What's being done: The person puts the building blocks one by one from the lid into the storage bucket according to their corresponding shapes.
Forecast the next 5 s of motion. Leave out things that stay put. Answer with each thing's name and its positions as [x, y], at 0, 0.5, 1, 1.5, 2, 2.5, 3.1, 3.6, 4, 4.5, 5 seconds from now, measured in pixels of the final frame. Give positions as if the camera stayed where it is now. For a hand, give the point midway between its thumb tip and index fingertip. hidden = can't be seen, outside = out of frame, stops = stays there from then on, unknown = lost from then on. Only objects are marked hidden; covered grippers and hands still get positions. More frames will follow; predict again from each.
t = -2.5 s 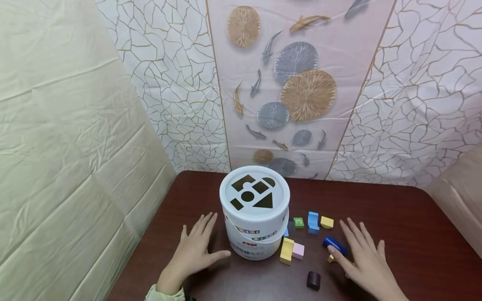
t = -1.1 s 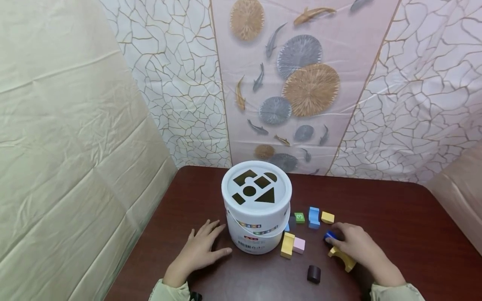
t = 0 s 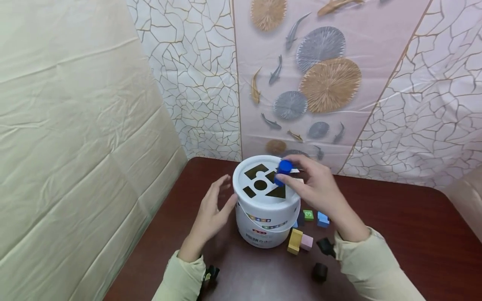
blue cylinder block: [283, 171] [263, 176] [261, 185] hidden hidden hidden hidden hidden hidden hidden hidden
dark brown cylinder block: [320, 272] [320, 272] [320, 272] [320, 272] [320, 270] [317, 270] [306, 216] [268, 185] [259, 185] hidden hidden
left hand: [238, 185] [242, 173] stops
right hand: [285, 170] [265, 173] [268, 176] [325, 199] [322, 264] [315, 266] [306, 218] [269, 185] [264, 183] [270, 183] [311, 182]

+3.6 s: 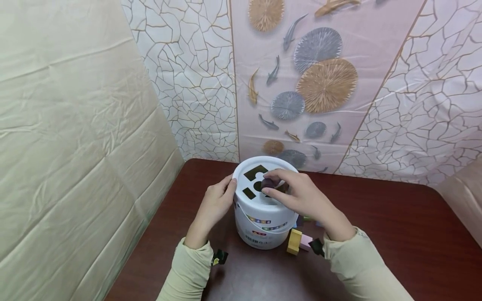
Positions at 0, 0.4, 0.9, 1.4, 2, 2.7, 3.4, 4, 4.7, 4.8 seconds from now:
light blue arch block: [322, 217] [322, 217] [322, 217] [322, 217] [322, 213] [321, 190] [260, 164] [252, 166] stops
right hand: [268, 186] [264, 184] [269, 183] [310, 181] [319, 211] [321, 189] [260, 161] [254, 163] [256, 167] [256, 167]

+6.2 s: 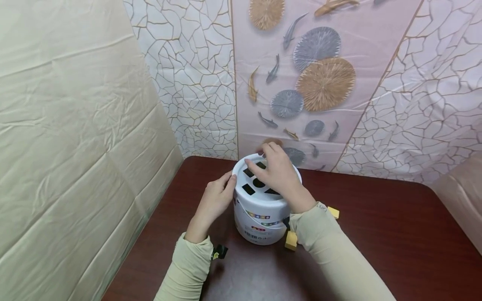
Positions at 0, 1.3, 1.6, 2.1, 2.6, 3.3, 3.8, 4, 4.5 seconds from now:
yellow arch block: [347, 252] [347, 252] [347, 252] [346, 249] [346, 251] [337, 241] [325, 196] [314, 174] [257, 160]
right hand: [257, 157] [324, 204] [331, 222] [342, 245] [347, 250] [339, 237] [328, 194] [318, 173] [263, 158]

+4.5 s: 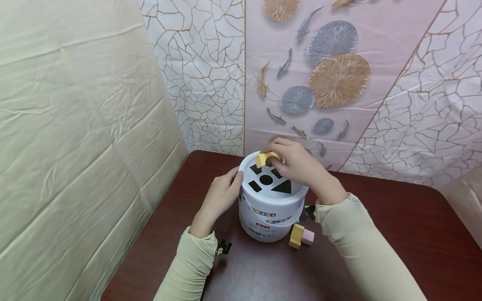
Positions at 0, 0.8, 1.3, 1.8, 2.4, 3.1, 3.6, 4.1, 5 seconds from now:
yellow arch block: [267, 157] [258, 167] [258, 167] [258, 167] hidden hidden hidden hidden hidden
right hand: [271, 155] [265, 163] [265, 162] [266, 162] [266, 160] [290, 156] [326, 177] [309, 214] [291, 234]

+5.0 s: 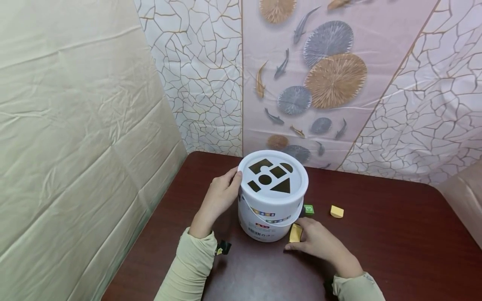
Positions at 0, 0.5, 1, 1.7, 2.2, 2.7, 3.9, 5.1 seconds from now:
yellow arch block: [296, 233] [298, 231] [304, 223] [320, 187] [283, 172] [270, 175] [259, 159] [258, 162]
right hand: [291, 233] [295, 231] [306, 221] [322, 187] [286, 173] [275, 178] [264, 160] [264, 163]

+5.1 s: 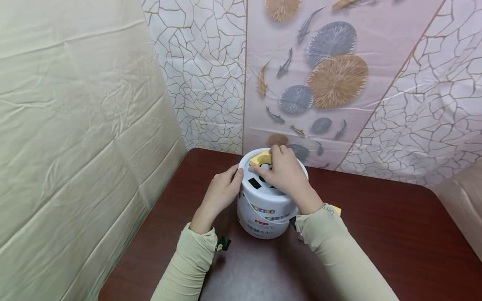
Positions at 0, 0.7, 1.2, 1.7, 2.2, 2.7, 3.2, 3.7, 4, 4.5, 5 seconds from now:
small green block: [307, 209] [307, 209] [307, 209] [307, 209] [307, 209] [307, 209] [308, 208] [307, 208] [309, 207] [311, 188] [303, 155]
right hand: [265, 161] [265, 163] [264, 161] [275, 151] [321, 160] [308, 195] [307, 204] [307, 206] [309, 205] [314, 187] [306, 154]

